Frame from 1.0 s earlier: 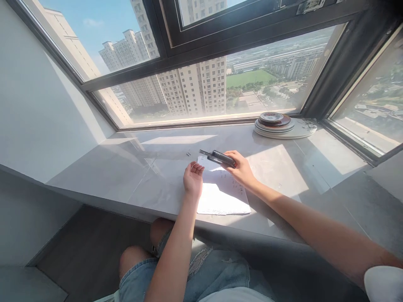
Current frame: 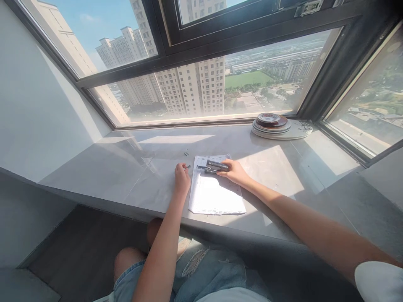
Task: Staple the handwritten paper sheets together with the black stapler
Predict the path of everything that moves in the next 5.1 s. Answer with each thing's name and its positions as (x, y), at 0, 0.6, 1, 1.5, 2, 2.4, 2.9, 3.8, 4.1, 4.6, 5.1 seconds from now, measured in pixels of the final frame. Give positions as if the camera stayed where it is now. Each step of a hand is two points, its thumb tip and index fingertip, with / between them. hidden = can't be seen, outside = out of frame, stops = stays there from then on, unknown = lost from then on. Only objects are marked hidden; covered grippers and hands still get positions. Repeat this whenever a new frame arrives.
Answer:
strip of staples: (187, 166) (210, 160) (224, 156) (240, 151) (241, 151) (238, 151) stops
strip of staples: (186, 154) (186, 154) (186, 154) (185, 154) (184, 160) (185, 159) hidden hidden hidden (195, 164) (198, 166)
left hand: (188, 169)/(187, 166) (206, 178)/(207, 173) (205, 176)/(204, 170) (185, 157)/(189, 152) (181, 160)/(188, 157) (182, 160)/(189, 157) (183, 160)/(186, 158) (192, 159)/(195, 157) (193, 159)/(197, 154) (200, 164)/(204, 163) (204, 168)/(207, 167)
right hand: (217, 172)/(219, 169) (211, 182)/(207, 179) (220, 168)/(216, 167) (243, 152)/(240, 152) (243, 152)/(239, 150) (242, 154)/(237, 153) (234, 154)/(229, 153) (216, 172)/(212, 162) stops

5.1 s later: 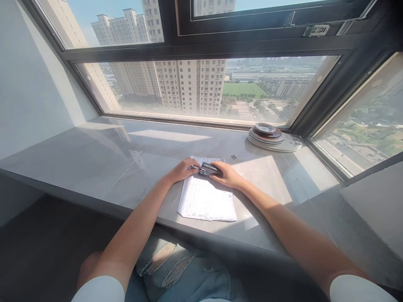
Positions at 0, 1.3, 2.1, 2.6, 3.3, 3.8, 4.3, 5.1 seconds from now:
black stapler: (210, 170) (209, 170) (210, 170) (210, 170) (209, 170) (210, 170) (212, 170) (220, 173)
handwritten paper sheets: (207, 191) (207, 191) (207, 191) (207, 191) (207, 191) (207, 191) (207, 191) (217, 194)
strip of staples: (193, 167) (189, 166) (182, 164) (182, 165) (183, 166) (185, 170) (188, 173) hidden
left hand: (199, 170)/(202, 169) (197, 170)/(199, 169) (189, 168)/(190, 167) (190, 168)/(191, 167) (192, 170)/(195, 171) (194, 175)/(199, 173) (196, 177)/(202, 176) (173, 166)/(168, 166)
right hand: (212, 176)/(208, 166) (211, 176)/(208, 166) (212, 176)/(208, 166) (212, 175)/(208, 166) (212, 176)/(208, 166) (212, 175)/(208, 167) (212, 175)/(208, 168) (221, 179)/(218, 170)

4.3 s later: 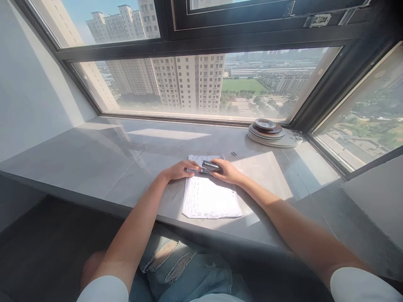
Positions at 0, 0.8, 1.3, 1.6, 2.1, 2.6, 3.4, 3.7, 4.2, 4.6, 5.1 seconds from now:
black stapler: (212, 168) (220, 170) (245, 176) (245, 176) (245, 176) (245, 176) (245, 176) (245, 176) (245, 176) (197, 169) (197, 170)
handwritten paper sheets: (211, 189) (218, 191) (239, 195) (239, 195) (236, 195) (197, 188) (184, 186) (196, 187) stops
left hand: (196, 175)/(202, 173) (172, 164)/(168, 164) (175, 165)/(171, 166) (174, 164)/(170, 165) (175, 164)/(171, 165) (147, 152)/(146, 159) (147, 153)/(145, 159) (153, 151)/(151, 156) (182, 162)/(182, 165) (178, 164)/(182, 163) (183, 168)/(185, 160)
right hand: (212, 172)/(208, 165) (221, 176)/(218, 167) (253, 161)/(243, 160) (234, 165)/(229, 159) (227, 168)/(225, 157) (186, 163)/(185, 152) (176, 163)/(172, 152) (192, 173)/(184, 157) (200, 159)/(196, 154) (202, 173)/(200, 164) (206, 175)/(201, 167)

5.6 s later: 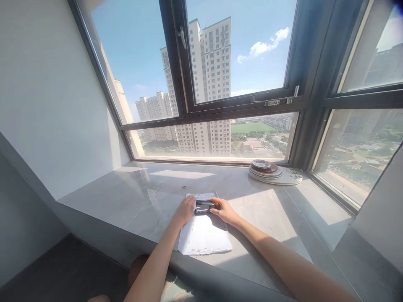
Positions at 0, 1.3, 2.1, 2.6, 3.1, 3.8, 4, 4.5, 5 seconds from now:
left hand: (193, 203)/(197, 199) (198, 215)/(199, 210) (198, 214)/(199, 210) (198, 216)/(199, 207) (198, 216)/(198, 204) (197, 208)/(193, 194) (196, 206)/(192, 194) (195, 204)/(194, 204) (194, 204)/(195, 206)
right hand: (212, 211)/(206, 203) (209, 211)/(206, 205) (211, 207)/(206, 204) (217, 206)/(208, 203) (213, 204)/(207, 204) (211, 206)/(206, 201) (212, 209)/(202, 204) (209, 214)/(199, 213) (209, 215)/(198, 215)

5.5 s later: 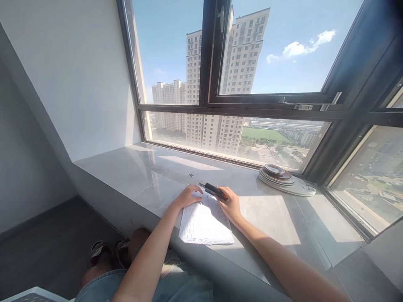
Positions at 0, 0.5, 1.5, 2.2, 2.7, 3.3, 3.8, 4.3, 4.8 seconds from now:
strip of staples: (196, 195) (197, 199) hidden hidden hidden hidden hidden (235, 188) (234, 188)
left hand: (203, 199)/(203, 195) (205, 203)/(205, 202) (200, 189)/(200, 193) (200, 192)/(203, 190) (201, 190)/(203, 191) (205, 200)/(204, 198) (205, 200)/(204, 197) (204, 197)/(195, 201) (204, 198)/(195, 202)
right hand: (218, 195)/(216, 190) (219, 195)/(219, 190) (217, 199)/(218, 195) (218, 199)/(218, 196) (209, 204)/(204, 199) (205, 206)/(201, 207) (206, 206)/(202, 207) (237, 189)/(235, 191) (234, 192)/(235, 187)

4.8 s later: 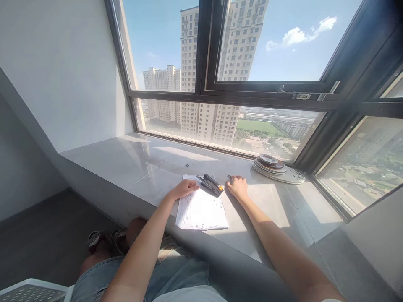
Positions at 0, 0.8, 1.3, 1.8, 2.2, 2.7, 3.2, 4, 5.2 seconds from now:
handwritten paper sheets: (201, 205) (201, 205) (201, 205) (210, 204) stops
strip of staples: (187, 165) hidden hidden (175, 172) (174, 174) (177, 177) (185, 175) (191, 176) (189, 171)
left hand: (200, 187)/(192, 192) (185, 172)/(190, 169) (171, 176)/(178, 175) (171, 176)/(176, 173) (170, 178)/(177, 173) (174, 178)/(177, 176) (184, 177)/(186, 176) (191, 177)/(192, 175) (189, 173)/(189, 172)
right hand: (229, 181)/(230, 177) (213, 187)/(213, 183) stops

